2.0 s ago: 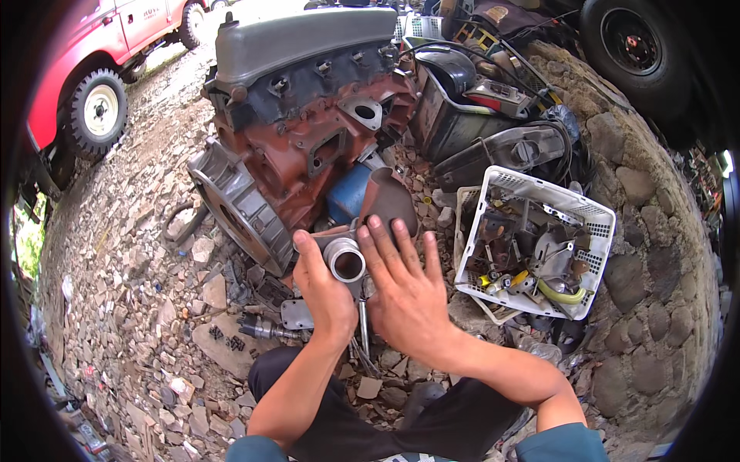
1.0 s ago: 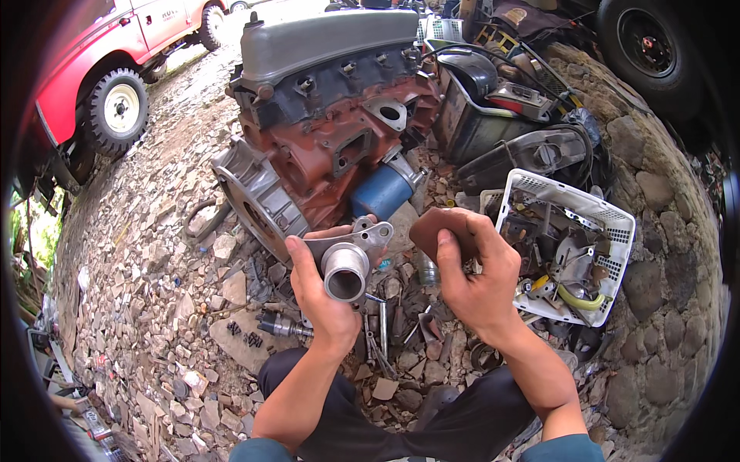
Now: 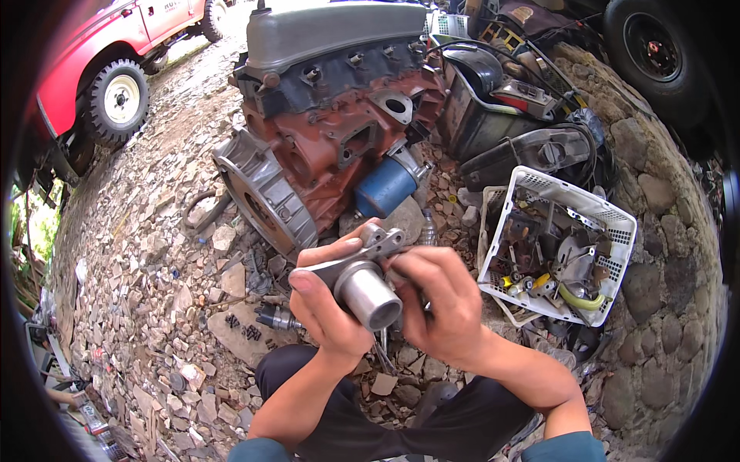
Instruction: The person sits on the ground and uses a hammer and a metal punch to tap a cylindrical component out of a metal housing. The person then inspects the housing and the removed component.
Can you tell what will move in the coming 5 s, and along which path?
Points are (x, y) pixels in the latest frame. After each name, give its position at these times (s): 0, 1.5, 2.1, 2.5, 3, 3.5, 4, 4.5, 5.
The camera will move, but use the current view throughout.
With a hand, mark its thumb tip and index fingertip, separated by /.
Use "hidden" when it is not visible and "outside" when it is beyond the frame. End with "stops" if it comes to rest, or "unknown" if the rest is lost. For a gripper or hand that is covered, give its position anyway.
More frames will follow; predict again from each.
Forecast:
flanged metal housing with tube: (360, 281) (372, 273) (355, 261) (352, 257) (326, 259) (340, 294) (338, 296) (339, 305) (351, 318)
brown sandpaper piece: (400, 273) (417, 241) (395, 261) (391, 252) (388, 275) (404, 273) stops
left hand: (287, 277)/(349, 240) (315, 259)/(358, 239) (289, 246)/(341, 231) (288, 235)/(343, 229) (262, 236)/(311, 224) (260, 272)/(330, 250) (256, 277)/(331, 254) (262, 296)/(319, 253) (298, 355)/(337, 286)
right hand: (402, 282)/(399, 257) (411, 244)/(414, 226) (389, 259)/(395, 240) (393, 248)/(397, 231) (400, 281)/(389, 252) (396, 280)/(394, 251) (382, 286)/(381, 254) (381, 289)/(376, 258) (381, 292)/(374, 264)

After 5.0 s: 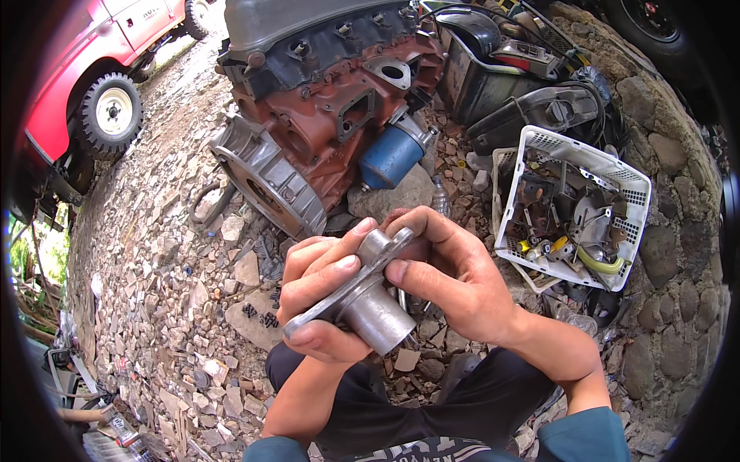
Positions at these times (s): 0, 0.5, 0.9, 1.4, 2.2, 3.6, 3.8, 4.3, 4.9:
flanged metal housing with tube: (362, 298) (357, 291) (354, 256) (354, 232) (308, 255) (342, 242) (358, 229) (344, 226) (359, 226)
brown sandpaper piece: (414, 248) (401, 258) (397, 253) (386, 238) (397, 277) (389, 287) stops
dark-handled screwdriver: hidden hidden hidden hidden hidden (428, 226) (411, 285) (389, 291) (401, 287)
left hand: (306, 345)/(344, 264) (289, 331)/(327, 249) (282, 255)/(337, 216) (333, 208)/(344, 214) (297, 232)/(302, 237) (289, 227)/(330, 210) (297, 231)/(338, 207) (276, 250)/(313, 202) (356, 257)/(335, 198)
right hand: (393, 266)/(382, 236) (406, 262)/(378, 231) (389, 233)/(382, 227) (367, 206)/(364, 211) (414, 266)/(411, 267) (404, 225)/(393, 204) (407, 304)/(394, 225) (392, 314)/(389, 225) (403, 303)/(414, 204)

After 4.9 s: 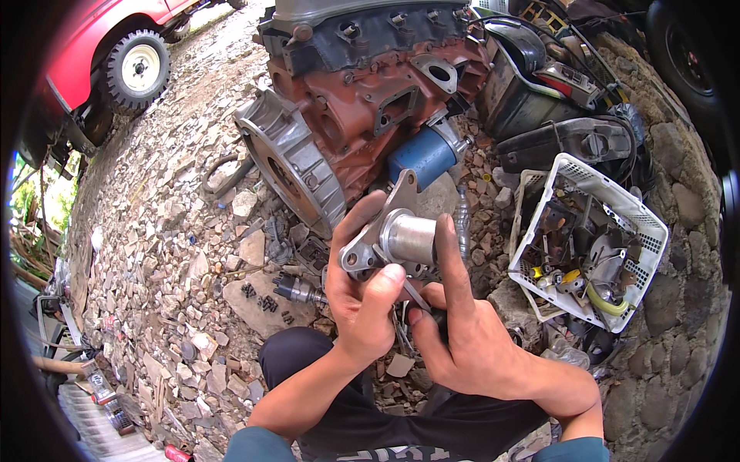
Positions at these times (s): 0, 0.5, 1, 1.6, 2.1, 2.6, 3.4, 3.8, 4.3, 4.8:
flanged metal housing with tube: (393, 234) (394, 240) (385, 237) (408, 242) (399, 254) (388, 256) stops
dark-handled screwdriver: (425, 306) (423, 310) (423, 295) (421, 291) (410, 301) (396, 301) (396, 295) (391, 298) stops
left hand: (386, 269)/(370, 199) (388, 270)/(376, 197) (368, 266)/(363, 196) (384, 276)/(382, 208) (369, 277)/(372, 220) (362, 281)/(358, 227) (361, 276)/(373, 217) (363, 279)/(371, 223) (350, 280)/(362, 212) (362, 281)/(370, 218)
right hand: (423, 321)/(455, 221) (419, 320)/(455, 244) (419, 314)/(429, 255) (420, 303)/(423, 268) (407, 317)/(417, 296) (396, 318)/(400, 294) (394, 313)/(412, 314) (395, 314)/(405, 320) (386, 306)/(397, 312) (391, 311)/(405, 325)

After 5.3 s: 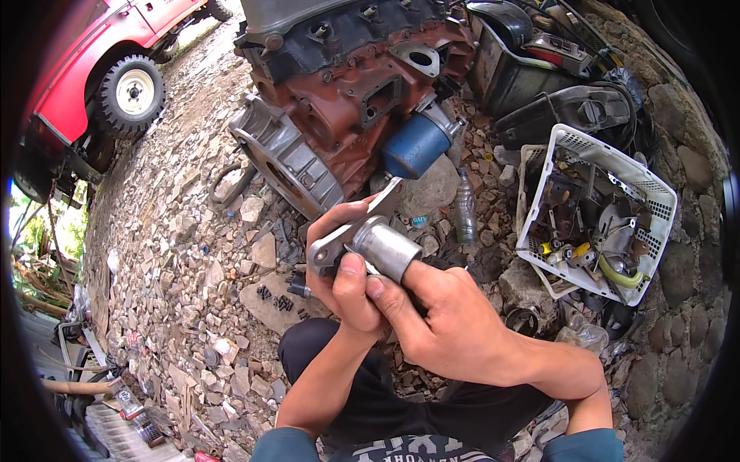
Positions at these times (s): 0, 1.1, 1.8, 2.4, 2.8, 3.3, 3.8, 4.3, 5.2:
flanged metal housing with tube: (369, 239) (367, 233) (395, 225) (441, 210) (444, 207) (440, 203) (421, 209) (400, 219) (403, 232)
dark-handled screwdriver: (371, 269) (368, 253) (436, 293) (483, 319) (488, 312) (489, 307) (482, 240) (462, 243) (459, 251)
left hand: (351, 262)/(350, 204) (349, 248)/(345, 200) (387, 232)/(389, 188) (437, 216)/(439, 180) (450, 213)/(442, 180) (389, 196)/(421, 172) (360, 211)/(398, 162) (372, 246)/(374, 200) (366, 239)/(377, 231)
right hand: (374, 287)/(393, 300) (376, 272)/(386, 287) (403, 257)/(414, 273) (448, 237)/(449, 261) (451, 233)/(450, 260) (453, 226)/(448, 254) (426, 252)/(447, 186) (416, 254)/(422, 195) (420, 263)/(417, 201)

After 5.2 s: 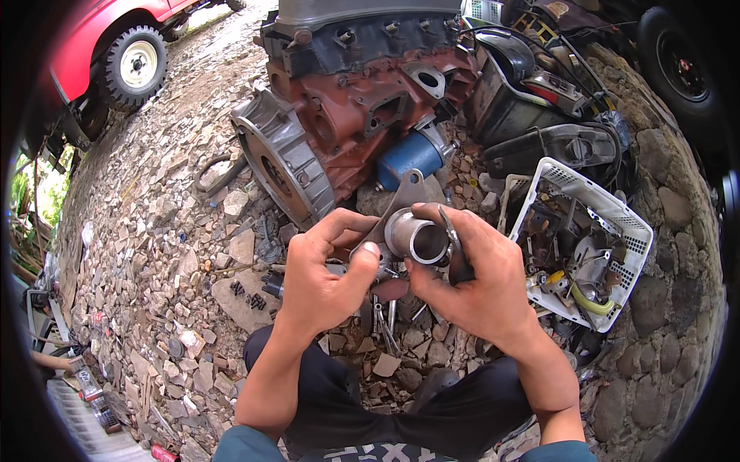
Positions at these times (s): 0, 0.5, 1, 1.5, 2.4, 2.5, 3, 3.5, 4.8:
flanged metal housing with tube: (405, 233) (408, 233) (419, 244) (439, 268) (439, 249) (445, 237) (446, 225) (440, 238) (409, 226)
dark-handled screwdriver: (457, 254) (463, 253) (462, 262) (464, 277) (474, 263) (482, 252) (499, 248) (486, 260) (409, 298)
left hand: (367, 236)/(378, 231) (367, 227)/(375, 232) (399, 267)/(389, 253) (418, 281)/(409, 269) (407, 251)/(396, 251) (398, 225)/(390, 238) (411, 242)/(419, 219) (397, 216)/(402, 229) (353, 200)/(415, 179)
right hand: (418, 264)/(425, 204) (423, 266)/(428, 206) (429, 282)/(427, 223) (452, 298)/(445, 248) (456, 280)/(453, 230) (457, 268)/(461, 217) (463, 258)/(472, 204) (455, 277)/(455, 223) (401, 310)/(402, 296)

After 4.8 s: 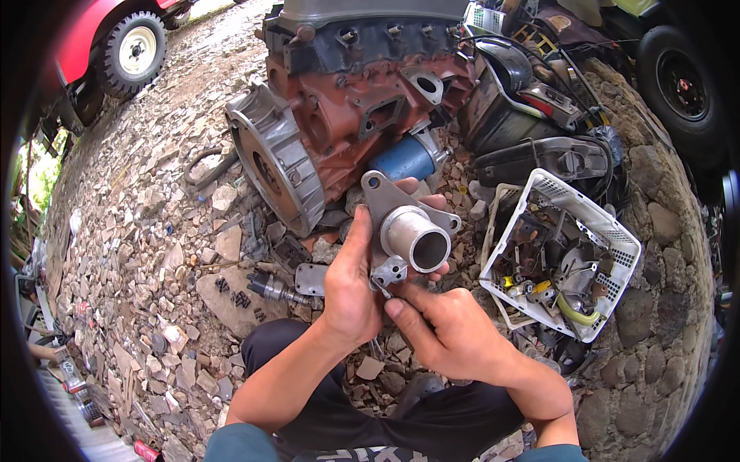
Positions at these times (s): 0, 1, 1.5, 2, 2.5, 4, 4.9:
flanged metal housing with tube: (404, 231) (402, 232) (398, 232) (391, 227) (390, 220) (414, 247) (388, 227)
dark-handled screwdriver: (399, 304) (408, 300) (402, 294) (409, 288) (455, 272) (490, 278) (443, 330)
left hand: (348, 203)/(411, 184) (343, 206)/(404, 184) (342, 214)/(394, 189) (341, 218)/(393, 184) (353, 221)/(390, 181) (385, 243)/(401, 201) (341, 219)/(370, 177)
right hand: (392, 315)/(392, 301) (392, 301)/(397, 303) (389, 295)/(397, 305) (396, 287)/(402, 295) (425, 269)/(430, 266) (441, 268)/(461, 216) (428, 303)/(427, 265)

